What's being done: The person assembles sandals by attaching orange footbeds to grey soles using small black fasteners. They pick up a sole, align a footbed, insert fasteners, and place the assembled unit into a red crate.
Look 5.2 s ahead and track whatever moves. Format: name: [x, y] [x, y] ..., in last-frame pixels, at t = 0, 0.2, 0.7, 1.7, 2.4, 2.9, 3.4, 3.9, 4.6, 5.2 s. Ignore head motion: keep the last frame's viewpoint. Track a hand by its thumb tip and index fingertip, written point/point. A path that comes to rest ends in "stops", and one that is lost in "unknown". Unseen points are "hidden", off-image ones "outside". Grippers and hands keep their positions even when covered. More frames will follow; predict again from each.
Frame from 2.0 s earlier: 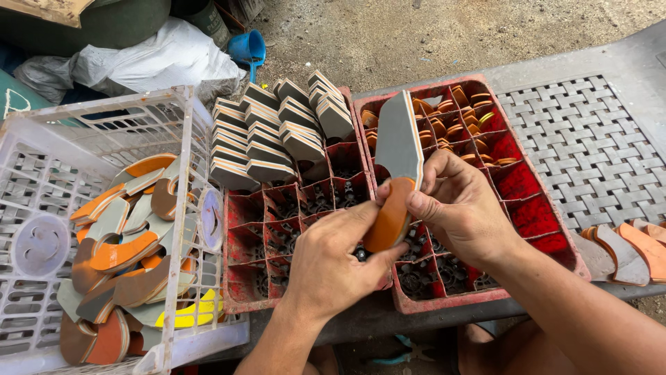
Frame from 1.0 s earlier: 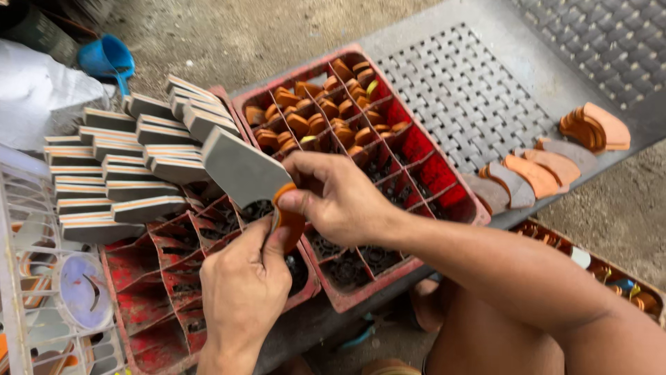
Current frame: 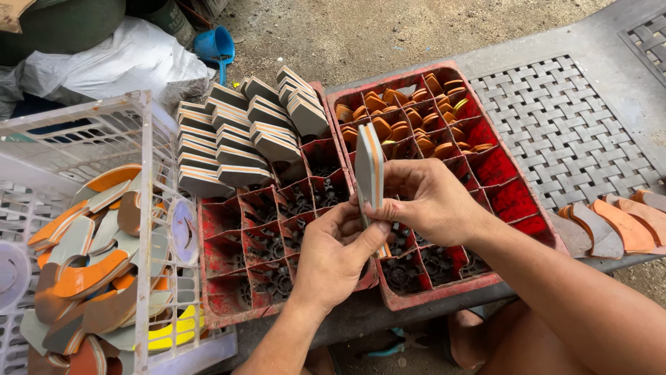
grey layered sole with orange end: [371, 185] [371, 192] [533, 56] [550, 72] [552, 80] [585, 68] [467, 130] [420, 172] [426, 194] [417, 192]
curved orange footbed piece: hidden hidden hidden hidden hidden [411, 156] [422, 156] [387, 214] [391, 226] [394, 225]
left hand: [381, 226]/[379, 208] [379, 226]/[378, 206] [350, 146]/[336, 155] [387, 177]/[386, 170] [389, 173]/[390, 170] [401, 134]/[389, 133] [429, 147]/[409, 142] [392, 235]/[385, 208] [397, 246]/[385, 218] [400, 244]/[393, 219]
right hand: [368, 212]/[358, 194] [363, 214]/[355, 197] [515, 76]/[503, 66] [570, 89]/[539, 95] [574, 92]/[544, 96] [562, 85]/[553, 87] [415, 159]/[413, 150] [420, 186]/[407, 180] [407, 215]/[403, 206] [402, 214]/[398, 201]

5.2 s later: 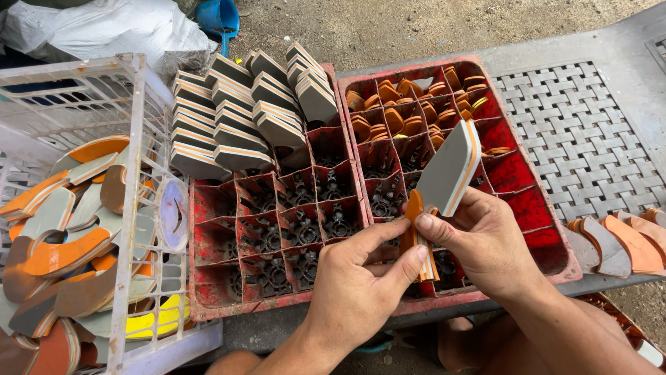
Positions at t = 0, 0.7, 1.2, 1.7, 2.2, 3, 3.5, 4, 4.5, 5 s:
grey layered sole with orange end: [441, 196] [431, 197] [435, 200] [435, 204] [455, 205] [483, 217] [426, 197] [421, 195] [426, 196] [434, 210]
curved orange footbed piece: [412, 229] [409, 230] [414, 230] [412, 231] [417, 250] [436, 263] [419, 238] [415, 235] [405, 233] [410, 251]
left hand: [421, 252]/[412, 223] [417, 249]/[414, 228] [416, 252]/[416, 227] [413, 253]/[416, 231] [398, 234]/[419, 242] [448, 319]/[460, 262] [443, 286]/[436, 240] [442, 280]/[432, 229] [444, 271]/[412, 227] [435, 263]/[412, 267]
right hand: [422, 219]/[416, 203] [415, 221]/[412, 205] [420, 223]/[419, 201] [416, 225]/[418, 203] [431, 225]/[424, 205] [486, 257]/[442, 231] [438, 225]/[444, 223] [432, 222]/[438, 224] [440, 221]/[433, 200] [444, 232]/[432, 205]

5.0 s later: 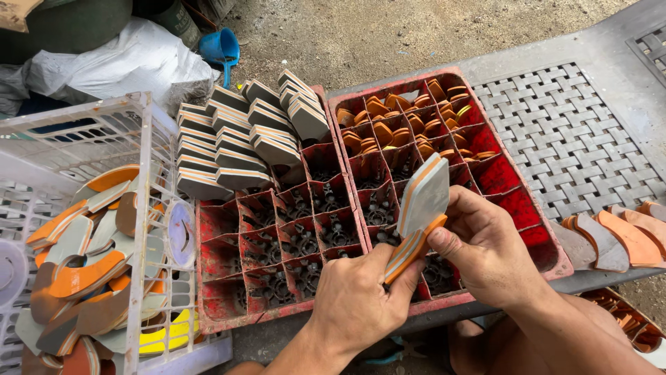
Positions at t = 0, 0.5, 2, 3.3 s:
grey layered sole with orange end: [419, 214] [433, 268] [451, 236] [449, 199]
curved orange footbed piece: [399, 253] [411, 282] [404, 246] [404, 221]
left hand: [422, 263]/[401, 268] [402, 237]/[437, 274] [419, 263]/[414, 263] [422, 271]/[416, 241]
right hand: [429, 233]/[419, 209] [468, 219]/[420, 254] [414, 246]/[406, 221] [434, 226]/[409, 219]

